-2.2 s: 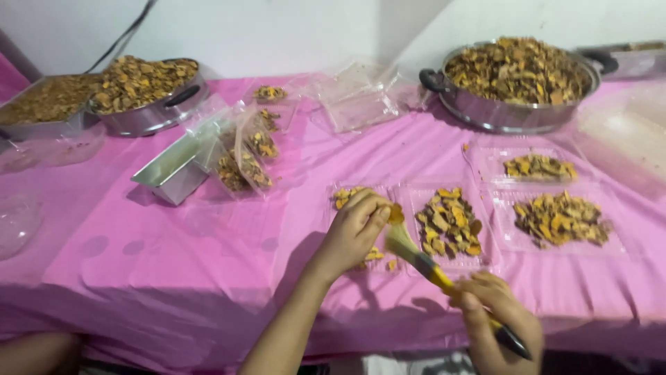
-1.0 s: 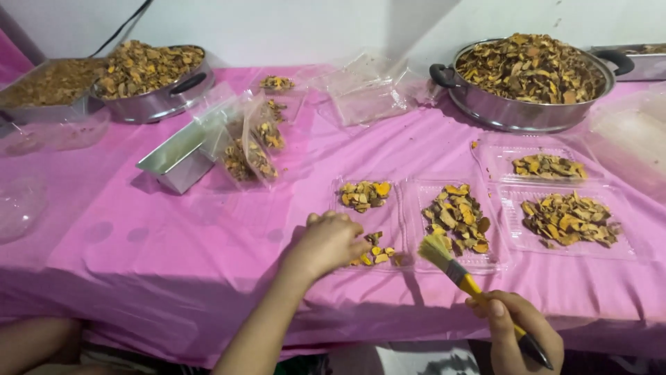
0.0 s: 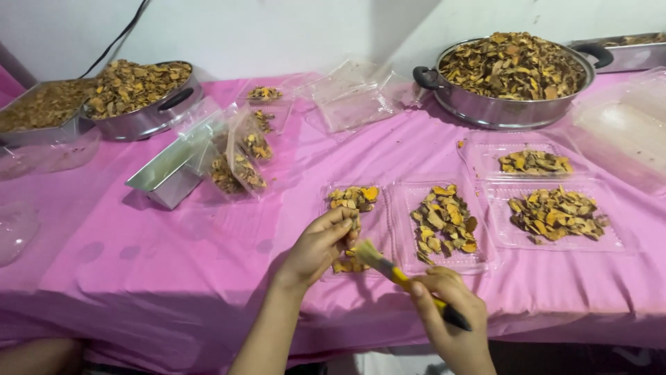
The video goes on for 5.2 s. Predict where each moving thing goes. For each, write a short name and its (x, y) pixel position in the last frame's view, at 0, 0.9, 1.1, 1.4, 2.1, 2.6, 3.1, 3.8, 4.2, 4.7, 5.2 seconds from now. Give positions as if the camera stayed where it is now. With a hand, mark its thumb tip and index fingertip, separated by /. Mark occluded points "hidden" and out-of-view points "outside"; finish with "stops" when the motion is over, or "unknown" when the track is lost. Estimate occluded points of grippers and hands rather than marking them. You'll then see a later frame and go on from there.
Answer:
yellow and black paintbrush: (410, 284) (463, 294) (479, 292) (429, 277) (442, 286) (443, 283) (447, 290) (412, 287) (417, 287) (434, 288) (416, 290)
pale dried slice: (353, 225) (338, 195) hidden hidden hidden hidden hidden hidden hidden hidden hidden
yellow dried slice: hidden hidden hidden hidden (374, 254) (368, 235) hidden hidden hidden hidden hidden
yellow-brown dried slice: hidden hidden hidden hidden hidden hidden hidden hidden hidden (370, 260) (361, 235)
left hand: (350, 225)/(359, 226) (338, 203)/(338, 196) (348, 257)/(344, 246) (354, 267)/(345, 264) (372, 260)/(365, 268) (365, 239)/(370, 228) (346, 201)/(350, 193) (353, 266)/(345, 276) (366, 272)/(359, 248) (355, 262)/(361, 268) (357, 236)/(366, 234)
right hand: (423, 291)/(412, 288) (486, 314)/(476, 299) (500, 307)/(491, 295) (437, 287)/(435, 289) (453, 292)/(444, 291) (453, 298)/(440, 288) (461, 295)/(451, 290) (413, 293)/(413, 287) (419, 296)/(418, 287) (443, 292)/(436, 290) (431, 296)/(423, 292)

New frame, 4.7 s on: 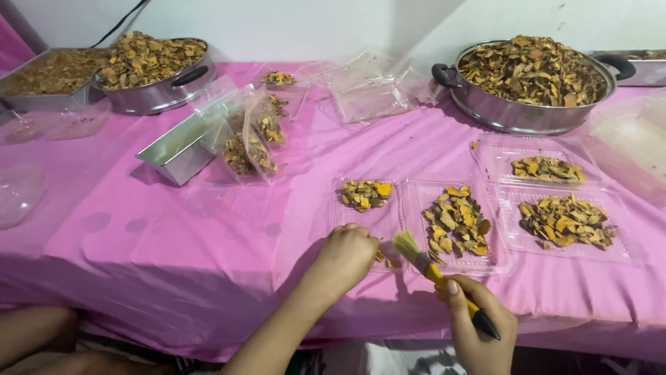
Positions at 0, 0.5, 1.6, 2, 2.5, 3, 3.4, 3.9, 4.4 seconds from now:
yellow and black paintbrush: (441, 281) (425, 282) (443, 283) (410, 286) (440, 282) (441, 283) (442, 283) (455, 283) (448, 290)
yellow-brown dried slice: (377, 251) (371, 225) hidden hidden hidden hidden hidden hidden hidden
yellow-brown dried slice: hidden hidden hidden hidden hidden (391, 255) (393, 257) (383, 236) (386, 237)
left hand: (362, 252)/(366, 258) (368, 225)/(377, 224) (351, 197)/(363, 187) (358, 258)/(352, 265) (374, 266)/(359, 265) (384, 267)/(378, 266) (373, 255)/(388, 260) (387, 234)/(393, 231) (386, 230)/(391, 221)
right hand: (451, 285)/(442, 284) (439, 289)/(431, 284) (452, 289)/(447, 286) (416, 295)/(416, 292) (449, 286)/(442, 288) (451, 288)/(444, 287) (451, 287)/(443, 288) (467, 298)/(452, 291) (462, 300)/(450, 295)

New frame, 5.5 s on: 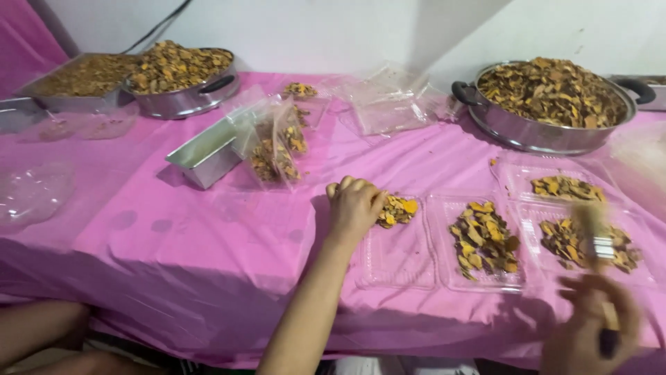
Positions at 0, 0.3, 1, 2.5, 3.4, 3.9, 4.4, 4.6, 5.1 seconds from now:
yellow and black paintbrush: (600, 279) (597, 274) (555, 260) (512, 251) (490, 247) (496, 218) (495, 204) (503, 231) (635, 268)
left hand: (385, 193)/(376, 198) (365, 188)/(371, 173) (360, 188)/(357, 173) (436, 303)/(432, 279) (432, 299)/(432, 279) (431, 298)/(431, 282) (434, 299)/(432, 281) (437, 301)/(432, 281) (469, 224)/(474, 217)
right hand: (591, 285)/(585, 281) (576, 284)/(581, 277) (531, 281)/(543, 262) (507, 264)/(502, 249) (493, 253)/(478, 242) (480, 220)/(486, 232) (483, 196)/(493, 221) (500, 226)/(494, 240) (646, 268)/(637, 255)

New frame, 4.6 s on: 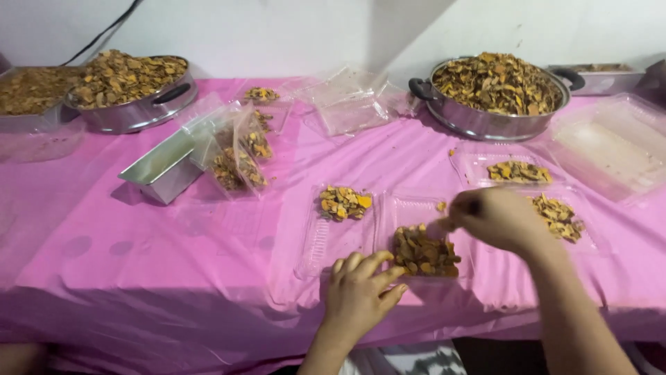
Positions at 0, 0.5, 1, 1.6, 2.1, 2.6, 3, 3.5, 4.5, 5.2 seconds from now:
yellow and black paintbrush: (460, 214) (570, 235) (498, 247) (496, 271) (557, 288) (603, 314) (454, 226) (450, 223) (471, 260) (510, 259)
small round dried slice: (441, 206) (440, 203) (439, 200) (442, 205) (413, 208) stops
left hand: (406, 287)/(400, 268) (432, 210)/(436, 203) (442, 205)/(446, 207) (437, 204)/(446, 198) (420, 208)/(424, 208) (406, 221)/(409, 212) (399, 222)/(401, 209) (413, 230)/(413, 211) (427, 238)/(436, 226) (419, 229)/(426, 219)
right hand: (457, 210)/(453, 223) (578, 234)/(571, 223) (508, 262)/(498, 250) (503, 275)/(493, 270) (574, 288)/(556, 283) (569, 307)/(565, 301) (419, 231)/(422, 221) (430, 233)/(433, 225) (442, 241)/(432, 230) (507, 251)/(487, 263)

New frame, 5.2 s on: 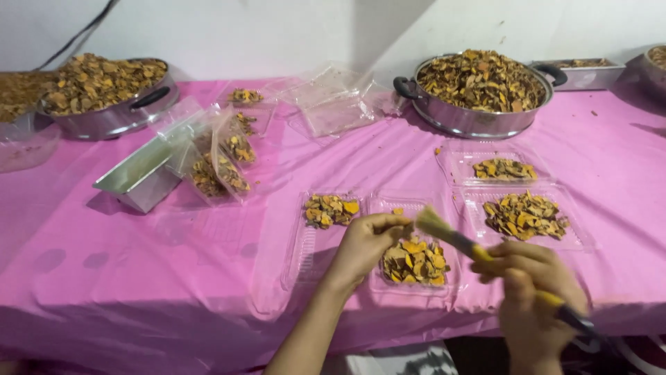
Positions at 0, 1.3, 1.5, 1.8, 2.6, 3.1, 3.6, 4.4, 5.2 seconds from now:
yellow and black paintbrush: (495, 262) (526, 286) (502, 286) (473, 294) (503, 304) (437, 279) (503, 299) (526, 298) (529, 305)
small brown-edged dried slice: (408, 226) (409, 209) (409, 209) (409, 209) (409, 209) (409, 209) hidden hidden hidden
orange dried slice: hidden (413, 249) (411, 248) (407, 238) (404, 224) (404, 224) hidden hidden hidden
broad brown dried slice: hidden hidden hidden hidden hidden (390, 238) (418, 230) (406, 210) hidden
left hand: (405, 233)/(412, 222) (410, 272)/(417, 261) (399, 257)/(417, 247) (400, 247)/(415, 234) (401, 270)/(382, 267) (385, 239)/(391, 240) (412, 229)/(426, 224) (421, 249)/(405, 254) (410, 225)/(411, 223)
right hand: (493, 254)/(473, 267) (538, 275)/(519, 278) (511, 288)/(482, 297) (463, 280)/(459, 292) (518, 296)/(491, 303) (441, 285)/(440, 287) (513, 306)/(488, 302) (553, 301)/(530, 301) (555, 301)/(525, 304)

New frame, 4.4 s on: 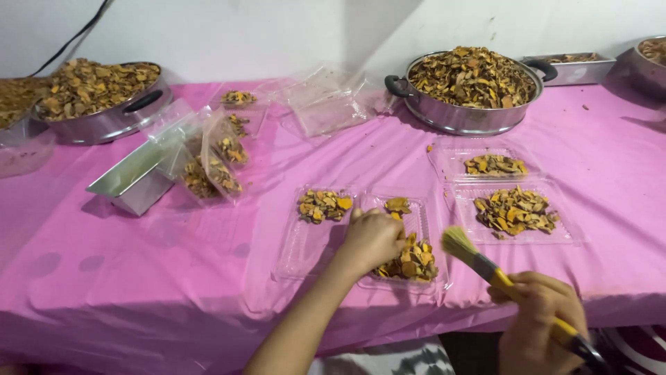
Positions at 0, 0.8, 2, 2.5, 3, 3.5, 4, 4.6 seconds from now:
yellow and black paintbrush: (512, 290) (515, 295) (505, 280) (472, 282) (509, 283) (519, 283) (489, 276) (512, 284)
left hand: (411, 244)/(395, 249) (400, 220)/(402, 218) (404, 207)/(407, 211) (414, 237)/(420, 242) (403, 208)/(401, 205) (419, 235)/(423, 238) (417, 201)/(426, 192) (373, 246)/(378, 249)
right hand: (538, 291)/(516, 292) (539, 291)/(510, 295) (517, 267)/(495, 276) (490, 281)/(469, 283) (520, 272)/(498, 279) (532, 275)/(500, 279) (498, 268)/(476, 277) (528, 277)/(501, 281)

